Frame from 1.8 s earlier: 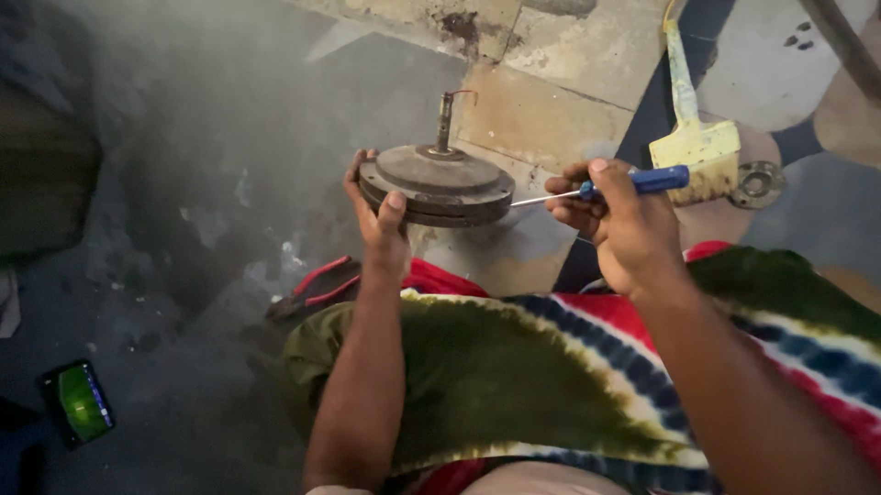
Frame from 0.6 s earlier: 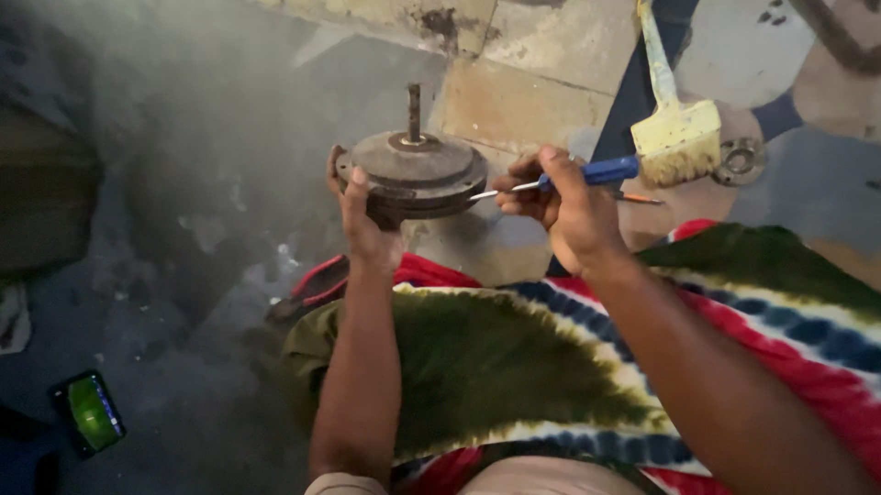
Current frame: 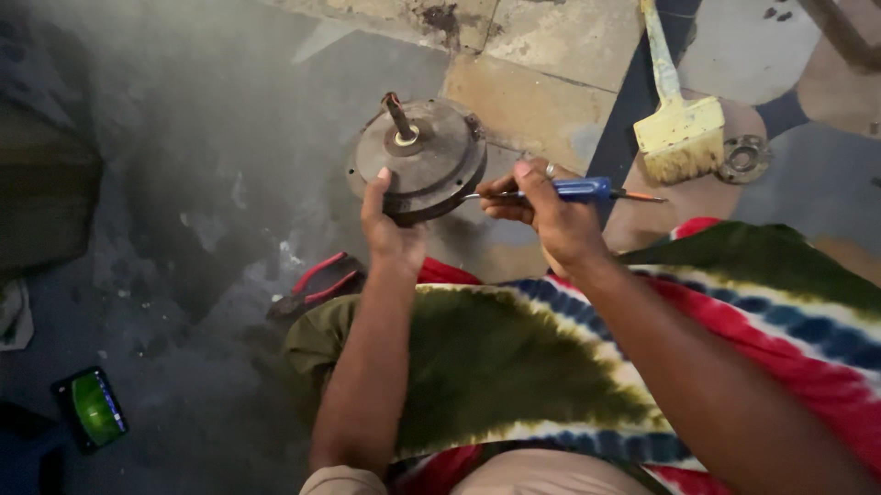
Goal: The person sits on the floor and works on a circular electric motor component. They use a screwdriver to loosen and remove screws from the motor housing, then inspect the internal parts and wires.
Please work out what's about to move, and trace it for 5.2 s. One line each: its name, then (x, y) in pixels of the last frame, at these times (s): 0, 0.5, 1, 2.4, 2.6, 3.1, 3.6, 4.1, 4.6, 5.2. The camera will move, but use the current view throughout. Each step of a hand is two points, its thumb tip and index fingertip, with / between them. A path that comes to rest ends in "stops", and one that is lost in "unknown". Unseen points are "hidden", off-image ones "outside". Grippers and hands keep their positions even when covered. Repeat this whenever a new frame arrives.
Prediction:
round metal fan motor: (416, 159) (491, 189) (478, 166) (461, 169) (455, 168) (446, 168) (445, 170) (445, 172) (442, 172) (454, 160)
blue-handled screwdriver: (551, 190) (577, 223) (612, 134) (583, 203) (619, 193) (594, 213) (602, 207) (582, 198) (598, 236) (592, 238)
left hand: (382, 173)/(395, 155) (430, 185)/(467, 175) (429, 177)/(438, 168) (452, 179)/(399, 124) (438, 173)/(384, 122) (450, 186)/(376, 135) (445, 183)/(380, 132) (443, 191)/(383, 134) (421, 187)/(377, 136) (425, 193)/(369, 129)
right hand: (525, 166)/(502, 183) (525, 214)/(522, 220) (562, 128)/(557, 136) (540, 199)/(538, 196) (578, 184)/(575, 182) (540, 212)/(538, 207) (567, 201)/(555, 199) (534, 199)/(520, 205) (553, 227)/(541, 219) (549, 225)/(539, 215)

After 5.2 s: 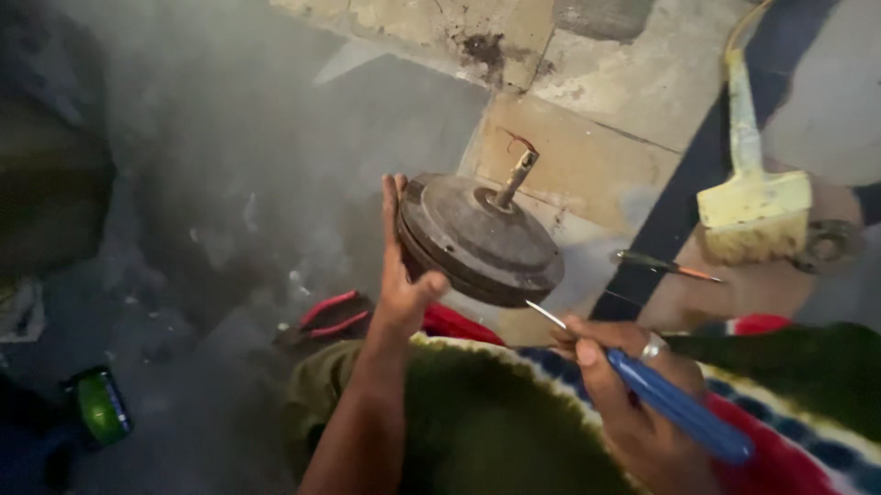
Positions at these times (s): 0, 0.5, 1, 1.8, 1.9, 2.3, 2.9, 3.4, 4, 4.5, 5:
blue-handled screwdriver: (643, 381) (614, 364) (583, 408) (601, 413) (609, 397) (623, 348) (626, 357) (630, 364) (652, 353) (652, 361) (648, 370)
left hand: (438, 288)/(385, 181) (474, 304)/(395, 185) (468, 316)/(393, 187) (473, 323)/(390, 193) (470, 318)/(389, 191) (479, 302)/(390, 184) (479, 298)/(386, 190) (477, 297)/(389, 189) (473, 285)/(390, 187) (469, 283)/(383, 190) (465, 283)/(384, 188)
right hand: (589, 351)/(577, 330) (586, 349)/(581, 329) (559, 375)/(550, 392) (580, 393)/(558, 393) (597, 390)/(569, 373) (586, 327)/(586, 316) (583, 334)/(576, 321) (583, 340)/(570, 329) (602, 330)/(580, 313) (599, 336)/(580, 316) (592, 343)/(581, 317)

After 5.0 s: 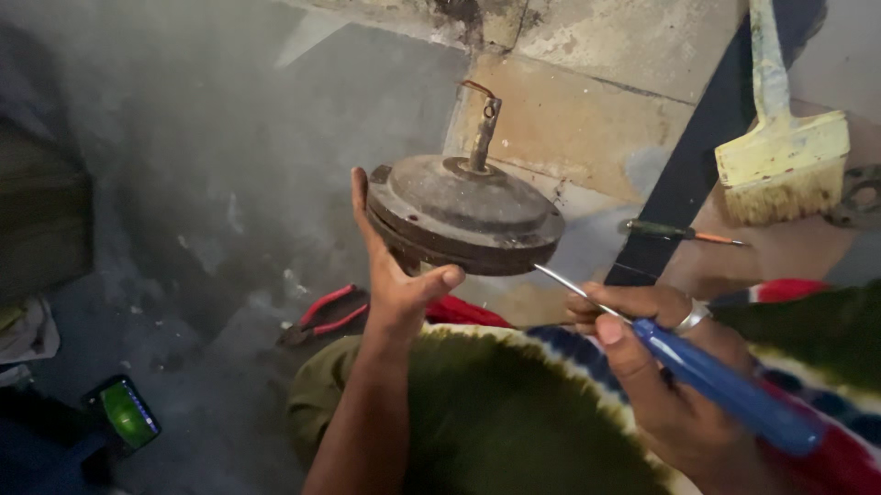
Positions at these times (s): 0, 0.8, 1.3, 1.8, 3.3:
round metal fan motor: (464, 213) (458, 211) (437, 206) (431, 207) (421, 200)
blue-handled screwdriver: (680, 356) (658, 356) (659, 301) (644, 355) (653, 254)
left hand: (454, 269)/(359, 169) (448, 269)/(349, 164) (407, 254)/(345, 154) (387, 256)/(347, 152) (342, 239)/(377, 164)
right hand: (609, 327)/(594, 297) (600, 319)/(586, 297) (607, 281)/(580, 266) (593, 324)/(577, 301) (592, 243)/(574, 240)

